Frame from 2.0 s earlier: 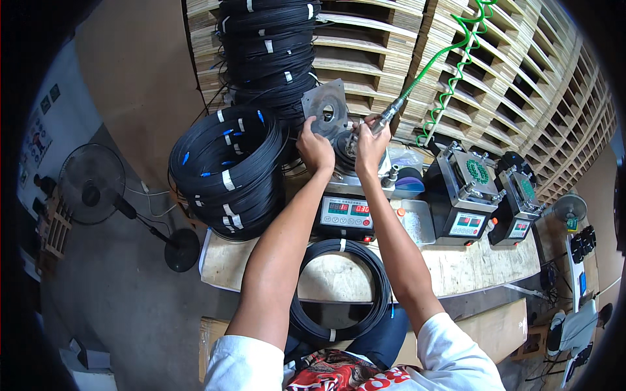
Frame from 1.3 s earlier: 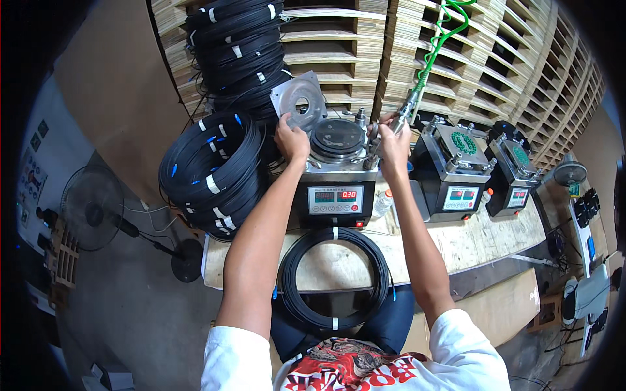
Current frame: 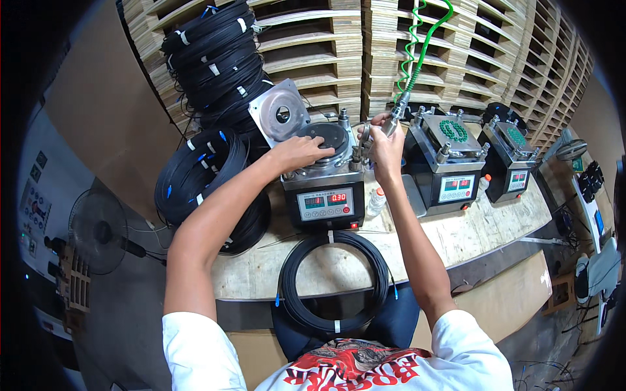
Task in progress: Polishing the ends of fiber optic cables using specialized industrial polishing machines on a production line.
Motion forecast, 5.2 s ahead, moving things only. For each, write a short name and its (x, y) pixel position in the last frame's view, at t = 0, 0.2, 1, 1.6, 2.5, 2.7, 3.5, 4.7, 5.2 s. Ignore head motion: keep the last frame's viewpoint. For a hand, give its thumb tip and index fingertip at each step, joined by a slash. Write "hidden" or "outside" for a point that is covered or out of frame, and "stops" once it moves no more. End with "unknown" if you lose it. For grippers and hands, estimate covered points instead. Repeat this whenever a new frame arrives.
metal spray gun with green hose: (387, 125) (386, 117) (344, 127) (398, 118) (400, 125) (403, 127) (426, 106) (438, 87) (438, 87)
round black polishing pad: (324, 140) (323, 140) (297, 123) (324, 141) stops
left hand: (311, 157)/(328, 150) (311, 156)/(325, 151) (299, 135)/(296, 111) (315, 160)/(328, 146) (330, 147)/(334, 138) (329, 148)/(333, 139) (324, 141)/(323, 127) (272, 121)/(273, 114) (272, 132)/(270, 126)
right hand: (373, 126)/(375, 122) (372, 118)/(375, 114) (331, 132)/(334, 127) (385, 118)/(386, 111) (385, 128)/(387, 121) (389, 128)/(390, 122) (417, 106)/(415, 101) (409, 176)/(405, 166) (377, 205)/(386, 190)

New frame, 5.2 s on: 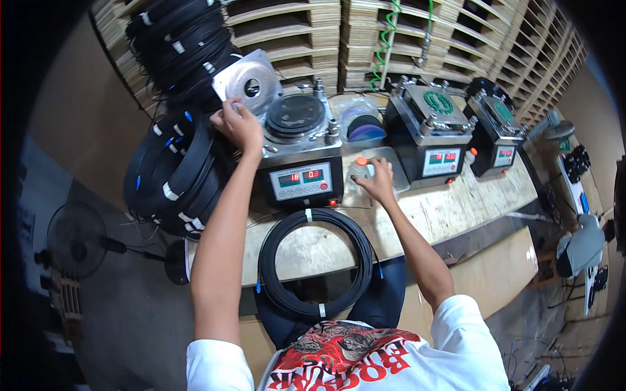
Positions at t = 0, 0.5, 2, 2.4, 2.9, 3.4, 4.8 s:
square metal polishing fixture with blue ring: (249, 87) (250, 84) (247, 83) (250, 83) (250, 84) (250, 85) (264, 88)
small clear bottle with orange cap: (359, 171) (341, 96) (305, 108) (283, 98) (353, 103) (356, 169) (355, 173)
left hand: (241, 105)/(239, 99) (247, 105)/(240, 99) (245, 104)/(238, 98) (247, 105)/(240, 99) (242, 106)/(236, 99) (241, 106)/(235, 98) (260, 104)/(253, 108)
right hand: (357, 178)/(366, 162) (350, 108)/(346, 85) (317, 96)/(310, 93) (297, 89)/(290, 85) (343, 108)/(351, 94) (351, 174)/(360, 155) (260, 63)/(274, 63)

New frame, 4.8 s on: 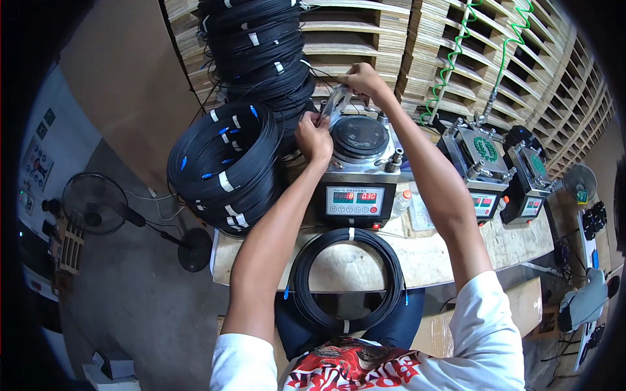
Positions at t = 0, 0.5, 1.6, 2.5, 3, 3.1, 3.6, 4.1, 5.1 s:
square metal polishing fixture with blue ring: (335, 104) (366, 104) (356, 131) stops
left hand: (329, 119)/(321, 120) (343, 112)/(323, 106) (331, 135)/(321, 128) (337, 159)/(314, 125) (314, 111)/(311, 105) (314, 100)/(309, 97) (329, 97)/(327, 95) (336, 97)/(316, 88) (312, 232)/(314, 227)
right hand: (336, 79)/(348, 82) (395, 100)/(399, 91) (380, 133)/(383, 126) (383, 162)/(395, 134) (401, 123)/(399, 112) (397, 109)/(396, 101) (380, 104)/(375, 98) (385, 102)/(385, 93) (384, 233)/(381, 231)

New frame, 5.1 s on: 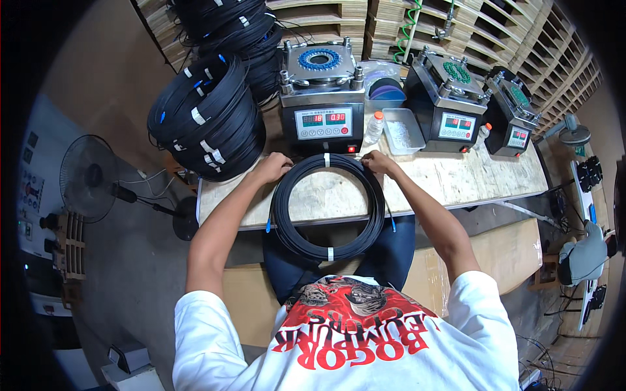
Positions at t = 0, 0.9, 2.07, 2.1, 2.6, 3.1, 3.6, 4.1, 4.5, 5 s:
black fiber cable coil with blue connectors: (328, 207) (328, 207) (329, 209) (332, 208) (334, 206) (330, 200) (332, 198) (332, 199) (333, 198) (342, 195)
left hand: (289, 168)/(291, 163) (293, 170)/(297, 164) (321, 200)/(322, 195) (322, 200)/(325, 194) (324, 167)/(324, 160) (336, 160)/(337, 153) (338, 154)/(341, 144) (342, 157)/(341, 150) (346, 159)/(348, 151) (336, 154)/(340, 151)
right hand: (362, 162)/(360, 163) (374, 174)/(367, 171) (389, 204)/(381, 187) (392, 202)/(384, 187) (372, 152)/(370, 147) (346, 150)/(339, 145) (347, 154)/(341, 150) (344, 162)/(340, 163) (344, 163)/(339, 167) (370, 152)/(366, 148)

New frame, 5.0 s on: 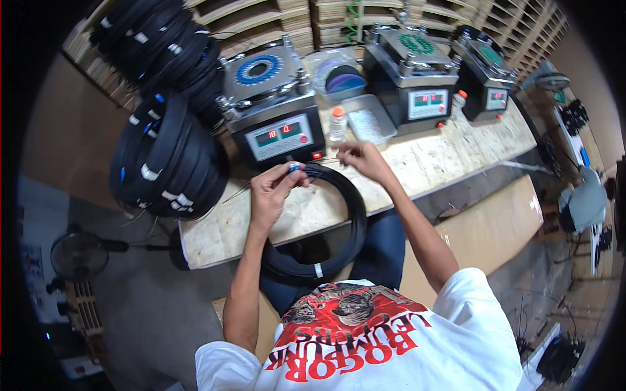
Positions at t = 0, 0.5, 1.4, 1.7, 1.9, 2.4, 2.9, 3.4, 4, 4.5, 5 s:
tiny clear dust cap: hidden hidden (355, 129) (338, 146) (320, 172) (316, 176) (314, 175) (311, 175) hidden hidden hidden
left hand: (295, 174)/(300, 168) (309, 195)/(314, 192) (312, 198)/(316, 193) (317, 189)/(318, 178) (315, 186)/(310, 184) (314, 186)/(309, 185) (313, 185)/(308, 185) (312, 184)/(308, 184) (306, 195)/(299, 193) (293, 203)/(287, 202) (298, 201)/(292, 201)
right hand: (336, 155)/(331, 150) (363, 136)/(363, 133) (361, 135)/(357, 130) (342, 158)/(337, 151) (326, 171)/(323, 167) (323, 174)/(319, 169) (323, 178)/(317, 170) (322, 179)/(315, 171) (344, 145)/(337, 135) (359, 139)/(357, 134) (362, 134)/(362, 130)

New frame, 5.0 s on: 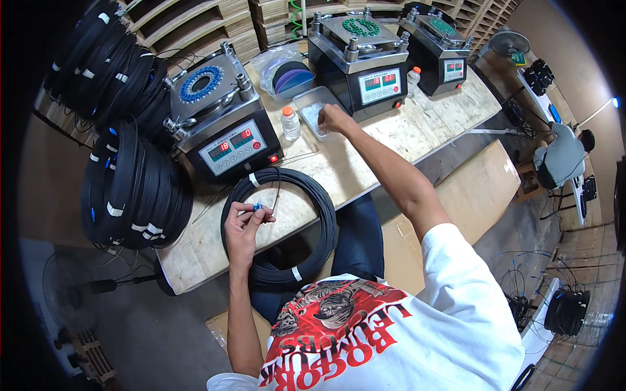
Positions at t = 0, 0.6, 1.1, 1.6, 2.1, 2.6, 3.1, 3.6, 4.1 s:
black fiber cable coil with blue connectors: (279, 227) (270, 231) stops
tiny clear dust cap: hidden (305, 123) (260, 176) (264, 184) (262, 185) (262, 185) hidden hidden hidden
left hand: (261, 210)/(256, 210) (269, 205)/(264, 203) (267, 197)/(263, 197) (268, 196)/(264, 196) (267, 195)/(263, 196) (265, 194)/(263, 195) (262, 196)/(261, 195) unknown
right hand: (319, 128)/(319, 124) (311, 126)/(306, 123) (269, 180)/(262, 174) (271, 185)/(264, 180) (270, 187)/(264, 182) (269, 188)/(262, 182) (264, 190)/(257, 185) (266, 188)/(258, 181) (276, 199)/(266, 194)

